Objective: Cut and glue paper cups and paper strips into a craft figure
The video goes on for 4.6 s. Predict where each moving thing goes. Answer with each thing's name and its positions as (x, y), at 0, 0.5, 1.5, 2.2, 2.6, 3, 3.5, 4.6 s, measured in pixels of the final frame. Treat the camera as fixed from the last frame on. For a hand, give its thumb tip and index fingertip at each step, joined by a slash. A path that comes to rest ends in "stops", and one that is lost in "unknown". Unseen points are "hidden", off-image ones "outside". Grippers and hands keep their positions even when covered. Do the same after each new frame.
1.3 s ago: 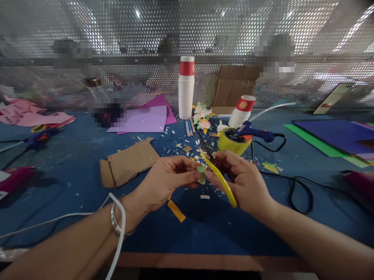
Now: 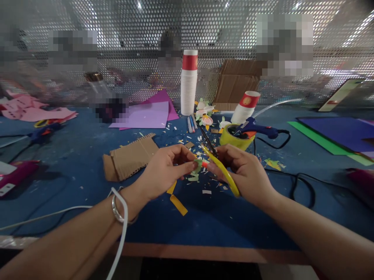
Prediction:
yellow-handled scissors: (220, 163) (229, 168) hidden hidden hidden hidden (235, 172) (235, 172)
small green paper cutout: (198, 165) (188, 155) (205, 169) (206, 169) (206, 170) (204, 171) (201, 171) (205, 183)
left hand: (203, 166)/(194, 163) (192, 152)/(184, 152) (212, 178)/(204, 170) (211, 170)/(202, 171) (209, 168)/(201, 168) (206, 170)/(199, 165) (203, 166)/(197, 165) (206, 181)/(202, 188)
right hand: (206, 167)/(210, 159) (227, 163)/(222, 157) (211, 168)/(210, 172) (212, 167)/(208, 166) (211, 168)/(210, 172) (209, 170)/(210, 175) (209, 175)/(207, 181) (210, 181)/(212, 188)

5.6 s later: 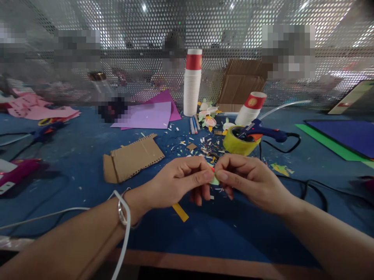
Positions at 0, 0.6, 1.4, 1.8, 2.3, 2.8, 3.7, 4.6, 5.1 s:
small green paper cutout: (214, 180) (186, 167) hidden hidden (179, 170) stops
orange pen: (213, 169) (200, 165) (213, 156) (216, 153) (216, 156) (212, 171) stops
red and white paper cup: (194, 61) (194, 61) (194, 61) (194, 61) (194, 61) (194, 61) (194, 61) (191, 61) (189, 51)
left hand: (213, 172)/(207, 185) (188, 161)/(178, 172) (197, 185)/(202, 182) (194, 178)/(200, 186) (176, 157)/(179, 156) (167, 181)/(167, 180) (150, 133)/(151, 129) (195, 76)/(185, 63) (195, 66)/(186, 56)
right hand: (213, 170)/(218, 179) (215, 170)/(217, 172) (225, 157)/(228, 159) (229, 153)/(233, 154) (228, 156)/(233, 157) (216, 173)/(222, 176) (228, 165)/(228, 169) stops

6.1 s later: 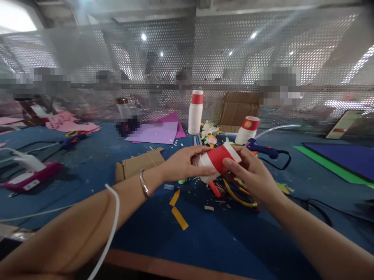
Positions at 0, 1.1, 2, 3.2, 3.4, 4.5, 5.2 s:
red and white paper cup: (207, 166) (177, 142) stops
red and white paper cup: (223, 158) (221, 164) (214, 168) (200, 163) (210, 155) (181, 154) (181, 154)
red and white paper cup: (214, 162) (215, 167) (208, 164) (200, 159) (183, 147) (178, 138) (177, 137)
left hand: (218, 174)/(217, 153) (185, 142)/(173, 127) (201, 177)/(203, 150) (191, 167)/(187, 170) (174, 149)/(169, 150) (179, 147)/(176, 139) (172, 141)/(172, 141)
right hand: (222, 159)/(223, 153) (221, 161)/(225, 156) (217, 162)/(215, 160) (215, 162)/(219, 169) (223, 156)/(226, 162) (229, 196)/(229, 196) unknown

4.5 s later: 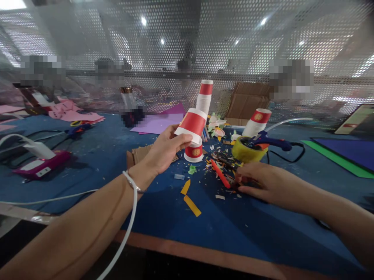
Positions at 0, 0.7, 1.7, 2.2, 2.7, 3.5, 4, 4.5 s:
red and white paper cup: (192, 127) (190, 125) (211, 145) (208, 142) (211, 142) (217, 147) (221, 166) (218, 160)
small dark thread snips: hidden hidden (226, 152) (220, 157) (221, 158) (242, 147) (245, 151) (246, 149)
left hand: (194, 135)/(188, 128) (186, 129)/(184, 130) (214, 153)/(209, 145) (214, 155)/(205, 139) (213, 155)/(203, 140) (220, 162)/(206, 146) (228, 179)/(215, 157) (216, 173)/(223, 150)

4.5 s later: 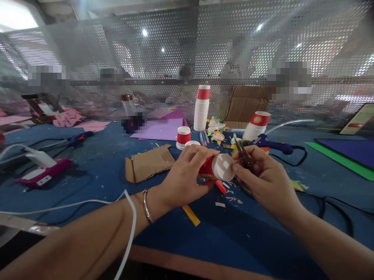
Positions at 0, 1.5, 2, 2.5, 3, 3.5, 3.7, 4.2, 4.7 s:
red and white paper cup: (215, 166) (220, 165) (221, 166) (219, 165) (219, 161) (228, 156) (229, 153) (219, 146) (217, 151)
small dark thread snips: (243, 155) (249, 156) (249, 157) (245, 155) (243, 155) (248, 164) (239, 166) (245, 161) (256, 149)
right hand: (228, 163)/(233, 160) (231, 162)/(237, 159) (233, 165)/(239, 160) (231, 162)/(234, 159) (235, 161)/(238, 158) (238, 166)/(239, 157) (232, 171)/(232, 161) (233, 164)/(238, 158) (238, 157)/(242, 156)

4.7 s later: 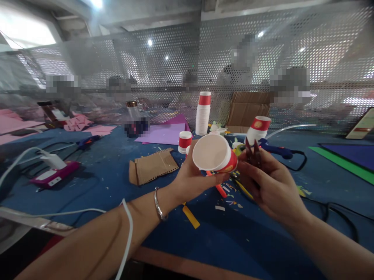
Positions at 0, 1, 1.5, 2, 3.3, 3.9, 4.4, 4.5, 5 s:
red and white paper cup: (216, 155) (216, 175) (216, 169) (223, 163) (217, 145) (215, 143) (215, 144) (215, 144) (217, 147)
small dark thread snips: (252, 153) (242, 159) (247, 156) (252, 159) (223, 167) stops
left hand: (233, 178)/(219, 146) (232, 182)/(227, 170) (229, 172)/(214, 150) (226, 169)/(216, 150) (219, 162)/(207, 136) (218, 159)/(206, 136) (218, 161)/(204, 137) (217, 161)/(204, 137) (217, 163)/(208, 139)
right hand: (236, 161)/(240, 160) (228, 163)/(232, 165) (233, 159)/(237, 163) (234, 159)/(241, 160) (224, 166)/(227, 179) (225, 162)/(231, 179) (224, 163)/(228, 179) stops

